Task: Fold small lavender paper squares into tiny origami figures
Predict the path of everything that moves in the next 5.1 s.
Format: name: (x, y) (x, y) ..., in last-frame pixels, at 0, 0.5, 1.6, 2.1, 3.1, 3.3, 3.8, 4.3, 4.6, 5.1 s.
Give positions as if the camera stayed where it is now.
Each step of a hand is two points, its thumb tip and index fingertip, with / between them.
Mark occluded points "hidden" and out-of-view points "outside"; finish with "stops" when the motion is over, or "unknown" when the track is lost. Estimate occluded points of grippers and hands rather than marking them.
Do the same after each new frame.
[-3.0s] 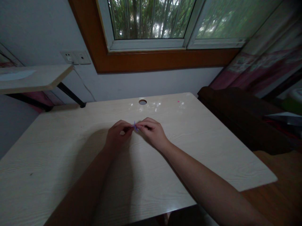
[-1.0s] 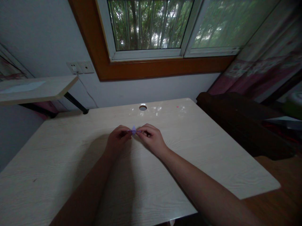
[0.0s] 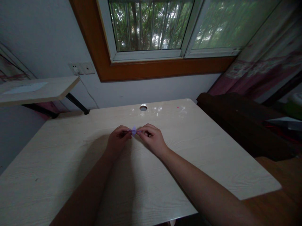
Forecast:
left hand: (132, 133)/(131, 133) (131, 132)/(130, 132) (130, 131)/(132, 131) (132, 133)/(132, 130) (134, 135)/(129, 127) (134, 134)/(132, 129) (133, 134)/(133, 131) (134, 134)/(134, 132) (134, 133)/(134, 131) (134, 134)/(133, 129)

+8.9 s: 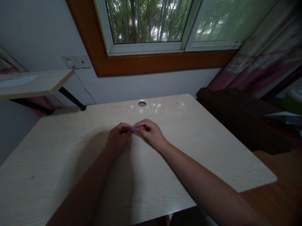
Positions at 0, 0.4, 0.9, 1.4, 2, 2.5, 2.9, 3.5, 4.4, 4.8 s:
left hand: (134, 131)/(132, 129) (132, 131)/(133, 129) (133, 131)/(134, 130) (132, 129)/(133, 136) (132, 131)/(133, 135) (130, 127)/(131, 128) stops
right hand: (136, 129)/(135, 128) (135, 131)/(134, 128) (136, 130)/(135, 129) (137, 132)/(134, 130) (137, 136)/(133, 134) (140, 127)/(138, 122) (139, 127)/(135, 121) (137, 130)/(137, 128) (137, 128)/(135, 127) (137, 130)/(134, 130)

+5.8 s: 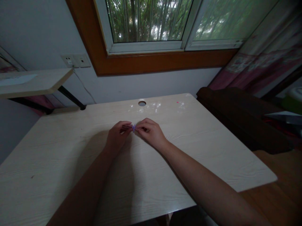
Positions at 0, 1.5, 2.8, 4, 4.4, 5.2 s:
left hand: (132, 129)/(131, 124) (132, 128)/(129, 126) (133, 129)/(130, 123) (131, 129)/(132, 130) (131, 130)/(133, 130) (130, 127)/(130, 128)

